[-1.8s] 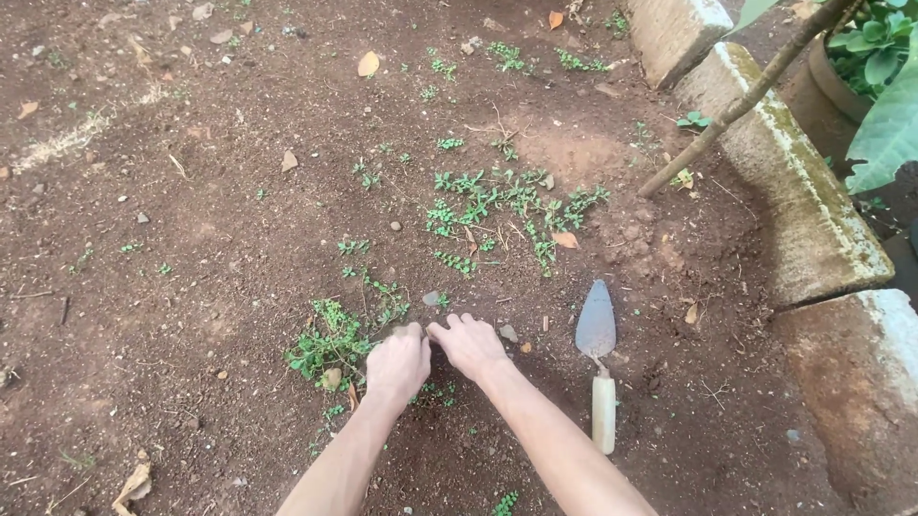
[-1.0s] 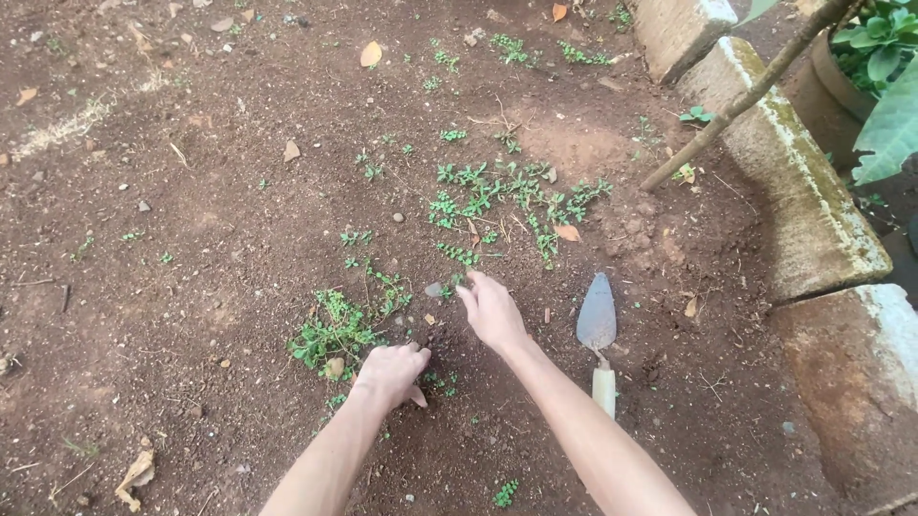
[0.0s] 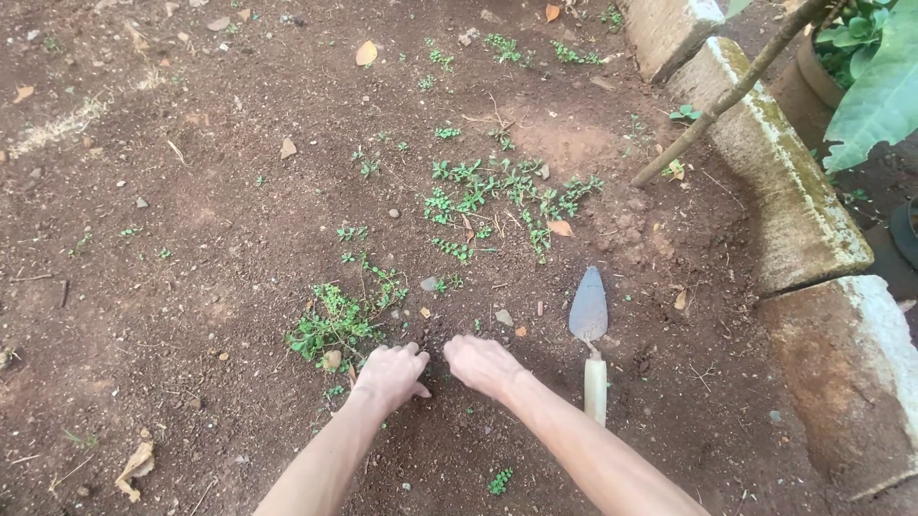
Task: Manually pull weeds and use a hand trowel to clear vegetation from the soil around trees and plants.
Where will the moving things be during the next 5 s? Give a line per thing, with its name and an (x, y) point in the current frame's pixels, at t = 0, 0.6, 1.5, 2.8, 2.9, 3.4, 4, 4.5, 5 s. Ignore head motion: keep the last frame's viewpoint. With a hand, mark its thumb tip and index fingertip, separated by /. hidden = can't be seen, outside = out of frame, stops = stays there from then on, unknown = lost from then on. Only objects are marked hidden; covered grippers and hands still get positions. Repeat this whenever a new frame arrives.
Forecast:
hand trowel with pale wooden handle: (591, 343) (591, 343) (539, 341) (441, 444) (460, 412) (514, 327) (502, 337) stops
left hand: (425, 399)/(419, 362) (393, 369)/(401, 360) (423, 352)/(411, 351) (402, 338)/(387, 342) (407, 341)/(389, 351) (426, 397)/(399, 365) (402, 370)/(407, 366) (431, 376)/(415, 357) (403, 352)/(411, 342)
right hand: (457, 357)/(464, 359) (530, 357)/(565, 393) (542, 368)/(559, 356) (458, 444)/(456, 454) (472, 422)/(472, 436) (508, 349)/(520, 328) (442, 378)/(463, 368) (466, 387)/(458, 377) (455, 352)/(465, 355)

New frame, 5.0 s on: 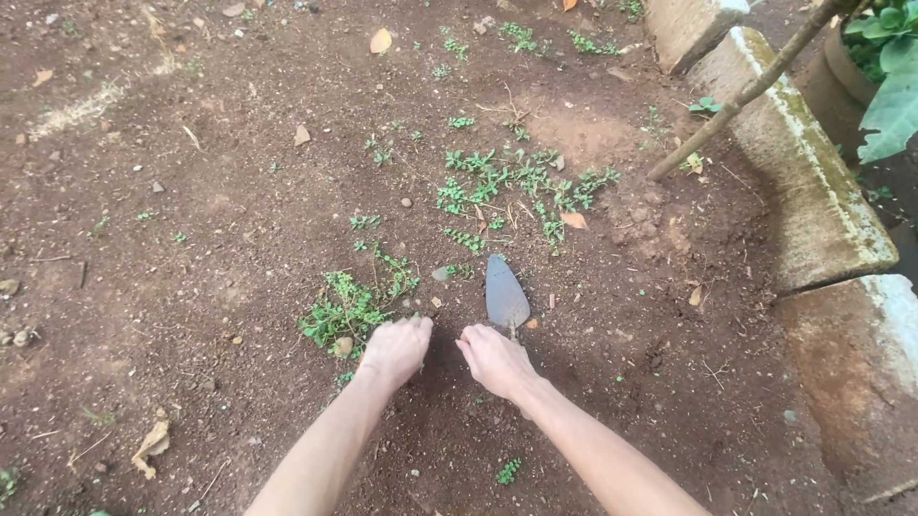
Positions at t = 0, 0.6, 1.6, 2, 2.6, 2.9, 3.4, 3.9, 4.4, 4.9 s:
left hand: (411, 343)/(418, 333) (409, 329)/(392, 329) (388, 322)/(375, 335) (439, 362)/(419, 377) (460, 402)/(433, 413) (471, 421)/(444, 434) (490, 472)/(472, 438) (495, 476)/(483, 459) (487, 459)/(480, 453) (491, 452)/(483, 454)
right hand: (462, 343)/(472, 347) (416, 383)/(432, 360) (403, 325)/(398, 292) (459, 431)/(479, 399) (464, 404)/(472, 405) (480, 408)/(481, 402) (432, 327)/(436, 288) (467, 372)/(481, 384) (526, 452)/(526, 459) (504, 464)/(517, 454)

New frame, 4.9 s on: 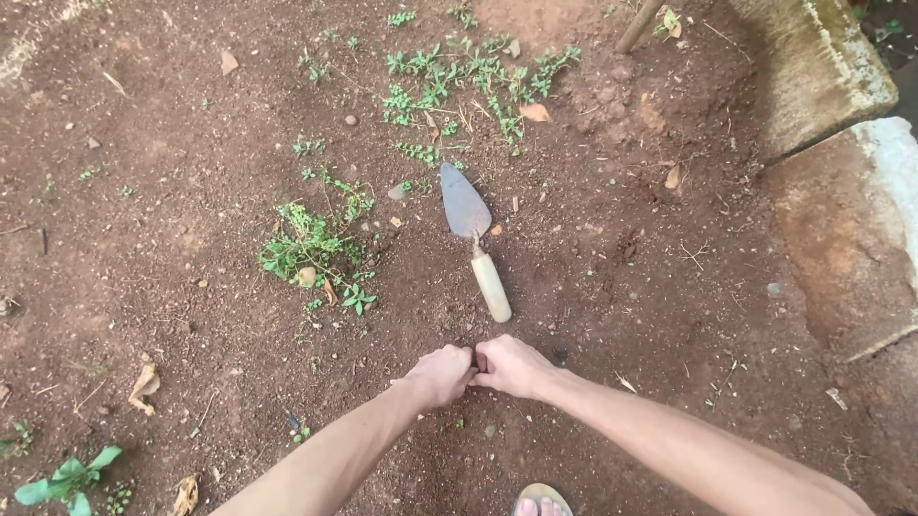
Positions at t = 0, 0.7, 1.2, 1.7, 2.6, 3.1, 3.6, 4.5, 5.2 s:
hand trowel with pale wooden handle: (475, 239) (475, 239) (475, 239) (475, 239) (475, 239) (475, 239) (480, 259) (460, 259) (467, 264)
left hand: (465, 374)/(458, 377) (408, 311)/(405, 301) (446, 348)/(445, 339) (389, 314)/(387, 319) (365, 323)/(364, 323) (426, 285)/(419, 283) (424, 239)/(427, 236) (404, 199)/(398, 200) (403, 170)/(392, 170)
right hand: (475, 385)/(489, 374) (476, 413)/(487, 364) (466, 390)/(479, 381) (482, 396)/(500, 404) (441, 293)/(461, 293) (435, 291)/(448, 296) (485, 294)/(490, 295) (453, 288)/(452, 280) (472, 272)/(470, 246)

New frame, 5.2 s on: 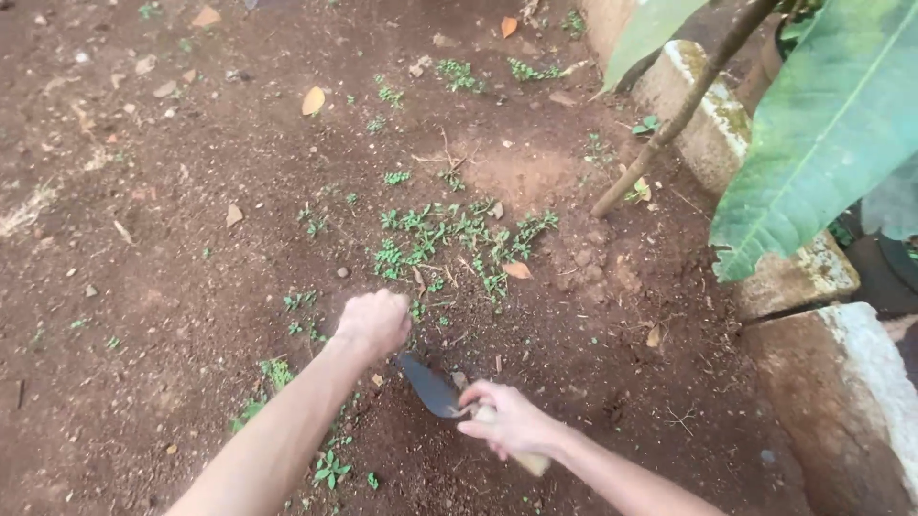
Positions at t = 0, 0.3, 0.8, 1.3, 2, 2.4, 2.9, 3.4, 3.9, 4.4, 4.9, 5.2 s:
hand trowel with pale wooden handle: (462, 413) (504, 372) (469, 398) (494, 376) (508, 391) (496, 406) (431, 417) (460, 377) (418, 421) (413, 426) (524, 322) (418, 346)
left hand: (403, 323)/(393, 322) (412, 331)/(402, 327) (409, 327)/(397, 324) (396, 315)/(381, 316) (401, 318)/(389, 319) (419, 345)/(410, 346) (378, 314)/(365, 318) (378, 315)/(366, 319) (373, 295)/(360, 308) (378, 297)/(360, 310) (392, 297)/(376, 307) (384, 288)/(371, 307)
right hand: (468, 430)/(466, 398) (507, 391)/(498, 382) (478, 417)/(464, 410) (502, 387)/(488, 382) (514, 407)/(506, 409) (508, 408)/(504, 416) (442, 414)/(441, 429) (477, 386)/(472, 391) (433, 418)/(429, 433) (404, 438)/(402, 452) (521, 334)/(513, 342) (419, 345)/(411, 357)

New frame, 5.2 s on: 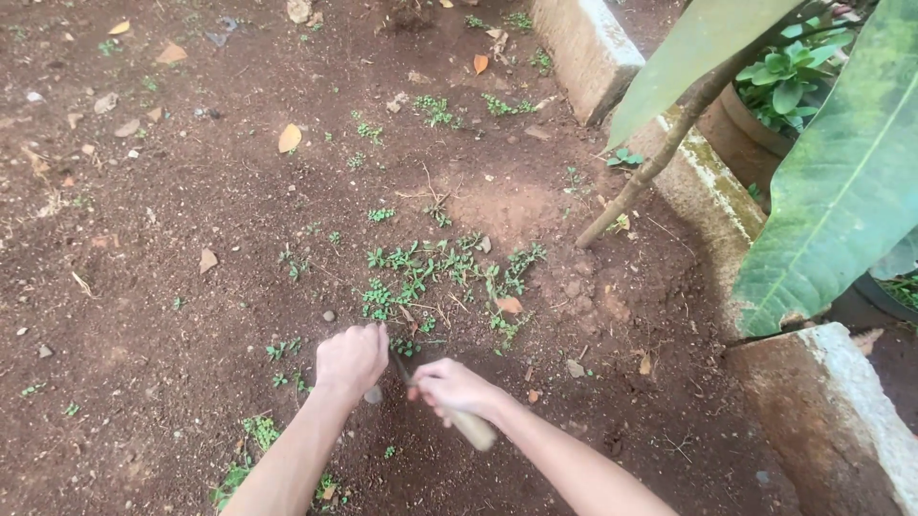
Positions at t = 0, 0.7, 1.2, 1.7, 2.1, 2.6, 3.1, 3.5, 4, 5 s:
hand trowel with pale wooden handle: (423, 387) (516, 336) (529, 342) (456, 441) stops
thin dry twig: hidden hidden hidden hidden hidden hidden (413, 307) (439, 298) (450, 306) (442, 329)
left hand: (383, 328)/(369, 348) (399, 318)/(384, 344) (397, 325)/(378, 357) (412, 325)/(394, 342) (434, 350)/(417, 332) (420, 348)/(422, 347) (427, 348)/(431, 340) (447, 348)/(433, 335) (435, 338)/(441, 332) (424, 345)/(427, 344)
right hand: (423, 385)/(415, 399) (517, 346)/(505, 345) (526, 354)/(518, 357) (474, 442)/(475, 436) (462, 345)/(467, 350) (439, 314)/(447, 316) (468, 333)/(466, 328) (466, 326)/(472, 340) (465, 323)/(470, 338) (463, 334)/(459, 345)

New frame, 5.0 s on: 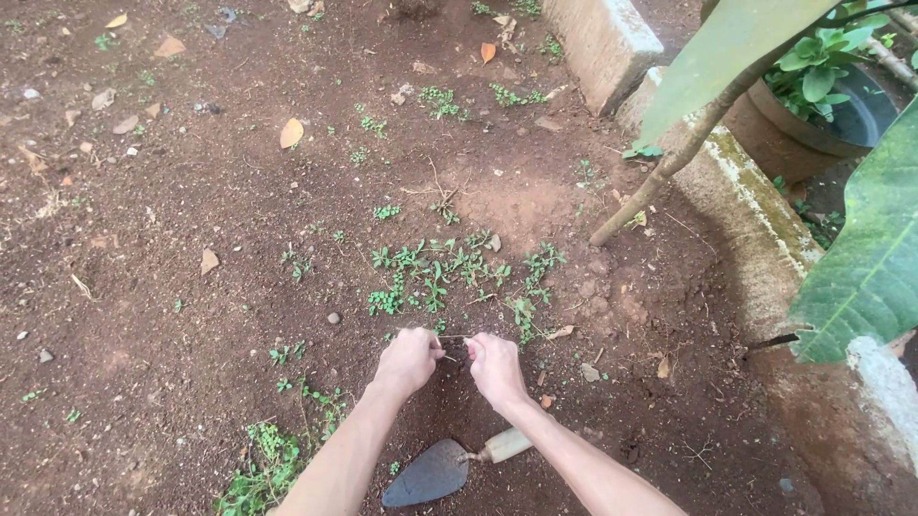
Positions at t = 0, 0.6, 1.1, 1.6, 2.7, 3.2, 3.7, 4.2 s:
thin dry twig: (453, 337) (453, 377) (457, 373) (358, 376) (344, 363) stops
green weed stem with paired leaves: hidden hidden hidden (415, 344) (447, 321) (439, 359) (441, 397) (441, 397)
left hand: (435, 353)/(437, 352) (444, 370)/(445, 365) (450, 364)/(450, 367) (365, 404)/(362, 404) (434, 330)/(419, 321) (441, 331)/(426, 330) (419, 324)/(409, 331) (443, 322)/(421, 317)
right hand: (475, 342)/(470, 353) (485, 309)/(479, 323) (452, 333)/(448, 345) (443, 353)/(450, 342) (456, 338)/(464, 344) (455, 369)/(475, 379) (445, 354)/(468, 344) (452, 320)/(457, 337)

